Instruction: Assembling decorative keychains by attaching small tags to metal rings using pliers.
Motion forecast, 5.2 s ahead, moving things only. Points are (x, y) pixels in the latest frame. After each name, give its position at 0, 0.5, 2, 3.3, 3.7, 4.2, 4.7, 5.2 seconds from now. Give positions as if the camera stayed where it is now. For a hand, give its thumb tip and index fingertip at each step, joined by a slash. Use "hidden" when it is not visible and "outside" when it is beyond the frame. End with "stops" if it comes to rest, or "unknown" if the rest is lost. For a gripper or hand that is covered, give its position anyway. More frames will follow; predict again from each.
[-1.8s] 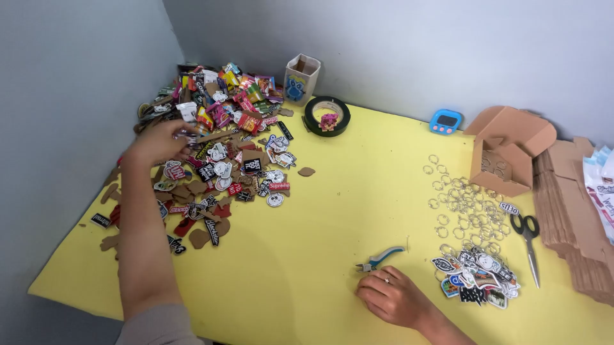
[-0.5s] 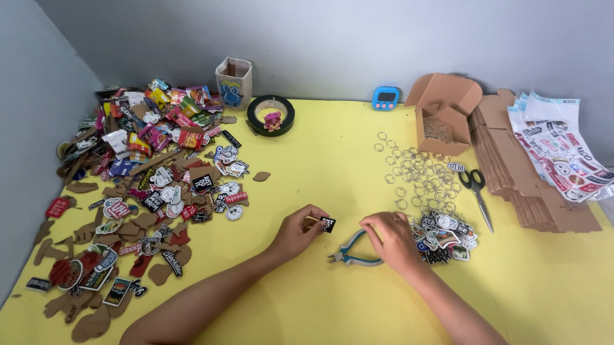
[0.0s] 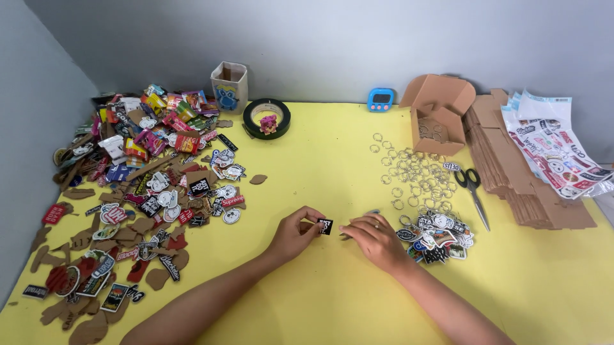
thin metal needle: hidden (341, 233) (332, 224) hidden hidden hidden hidden hidden
right hand: (351, 232)/(342, 230) (344, 233)/(346, 235) (334, 227)/(339, 230) (332, 230)/(335, 223) (334, 227)/(338, 219) (335, 230)/(334, 228) (335, 228)/(338, 228) (332, 234)/(338, 235)

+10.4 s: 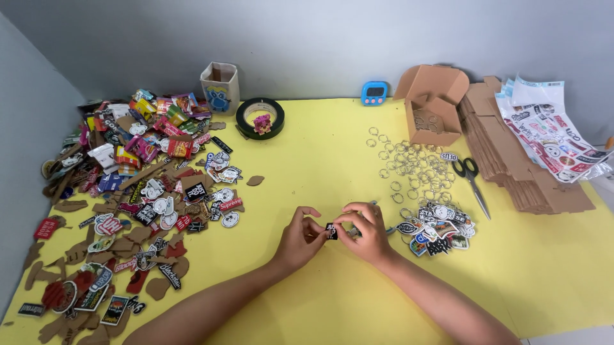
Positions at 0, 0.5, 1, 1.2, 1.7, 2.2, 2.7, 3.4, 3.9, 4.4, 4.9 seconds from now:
thin metal needle: hidden hidden hidden hidden hidden hidden hidden hidden (352, 228) (345, 231) (338, 233)
left hand: (327, 234)/(318, 218) (326, 233)/(315, 217) (327, 233)/(317, 217) (327, 234)/(317, 218) (328, 235)/(319, 219) (328, 236)/(318, 220) (326, 234)/(317, 219) (326, 234)/(317, 218) (325, 233)/(316, 218) (317, 228)/(327, 217) (317, 225)/(323, 222)
right hand: (336, 224)/(338, 224) (335, 228)/(337, 228) (333, 228)/(334, 228) (336, 226)/(340, 225) (333, 231)/(335, 230) (336, 223)/(340, 223) (338, 225)/(342, 224) (337, 226)/(338, 225) (355, 225)/(356, 226) (328, 256)/(332, 255) (342, 237)/(343, 238)

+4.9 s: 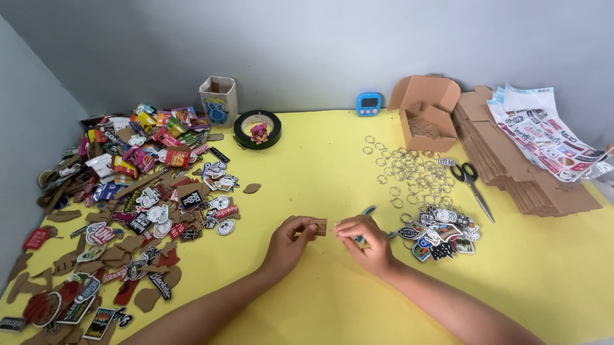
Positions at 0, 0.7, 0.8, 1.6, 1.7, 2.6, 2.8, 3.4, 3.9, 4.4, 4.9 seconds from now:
black square "Just Do It" tag: (319, 227) (327, 241) (327, 240) (327, 239) (330, 246) (330, 243) (328, 240) (329, 242) (328, 241) (328, 241) (317, 228)
left hand: (312, 226)/(318, 223) (328, 242)/(325, 237) (326, 242)/(321, 232) (324, 242)/(314, 225) (329, 247)/(319, 228) (329, 246)/(317, 227) (326, 244)/(314, 225) (329, 247)/(318, 228) (325, 244)/(313, 226) (325, 244)/(313, 226) (317, 229)/(314, 219)
right hand: (338, 236)/(339, 237) (332, 236)/(333, 236) (331, 238)/(332, 236) (332, 238)/(335, 236) (330, 236)/(332, 235) (335, 234)/(337, 235) (336, 238)/(338, 237) (334, 233)/(337, 231) (336, 234)/(336, 234) (338, 234)/(338, 233) (328, 253)/(328, 254)

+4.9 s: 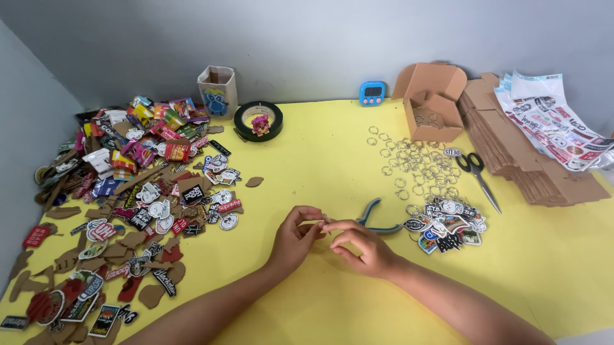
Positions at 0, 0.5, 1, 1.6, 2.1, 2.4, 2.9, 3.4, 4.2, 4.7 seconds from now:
black square "Just Do It" tag: (323, 222) (328, 228) (333, 237) (334, 239) (336, 240) (333, 237) (330, 233) (327, 231) (328, 235) (329, 236)
thin metal needle: hidden (340, 225) hidden hidden hidden hidden (345, 232) (366, 246) stops
left hand: (322, 223)/(319, 213) (325, 230)/(324, 226) (335, 238)/(328, 234) (331, 240)/(318, 223) (332, 241)/(320, 225) (329, 237)/(316, 221) (326, 235)/(318, 220) (323, 232)/(324, 222) (324, 237)/(325, 227) (325, 238)/(326, 227)
right hand: (335, 247)/(335, 249) (344, 231)/(343, 230) (338, 231)/(338, 232) (337, 234)/(341, 233) (338, 230)/(344, 228) (333, 237)/(336, 232) (347, 232)/(349, 231) (372, 232)/(370, 228) (451, 196)/(452, 192) (460, 189)/(457, 183)

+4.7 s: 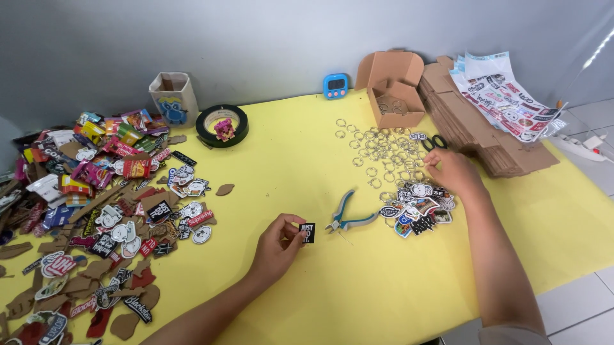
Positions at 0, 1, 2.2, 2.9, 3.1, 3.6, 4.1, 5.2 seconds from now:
black square "Just Do It" tag: (306, 233) (308, 232) (318, 245) stops
metal key ring with chain: (423, 165) (424, 154) (341, 208) (327, 227) (324, 229) (324, 230) (322, 231) (330, 227)
left hand: (303, 235)/(302, 225) (304, 232)/(306, 225) (317, 243)/(317, 232) (326, 245)/(323, 241) (325, 243)/(320, 242) (320, 243)/(317, 242) (316, 244)/(316, 244) (311, 238)/(314, 242)
right hand: (427, 170)/(425, 164) (426, 154)/(424, 151) (343, 212)/(344, 202) (329, 234)/(328, 224) (328, 235)/(327, 225) (325, 237)/(324, 229) stops

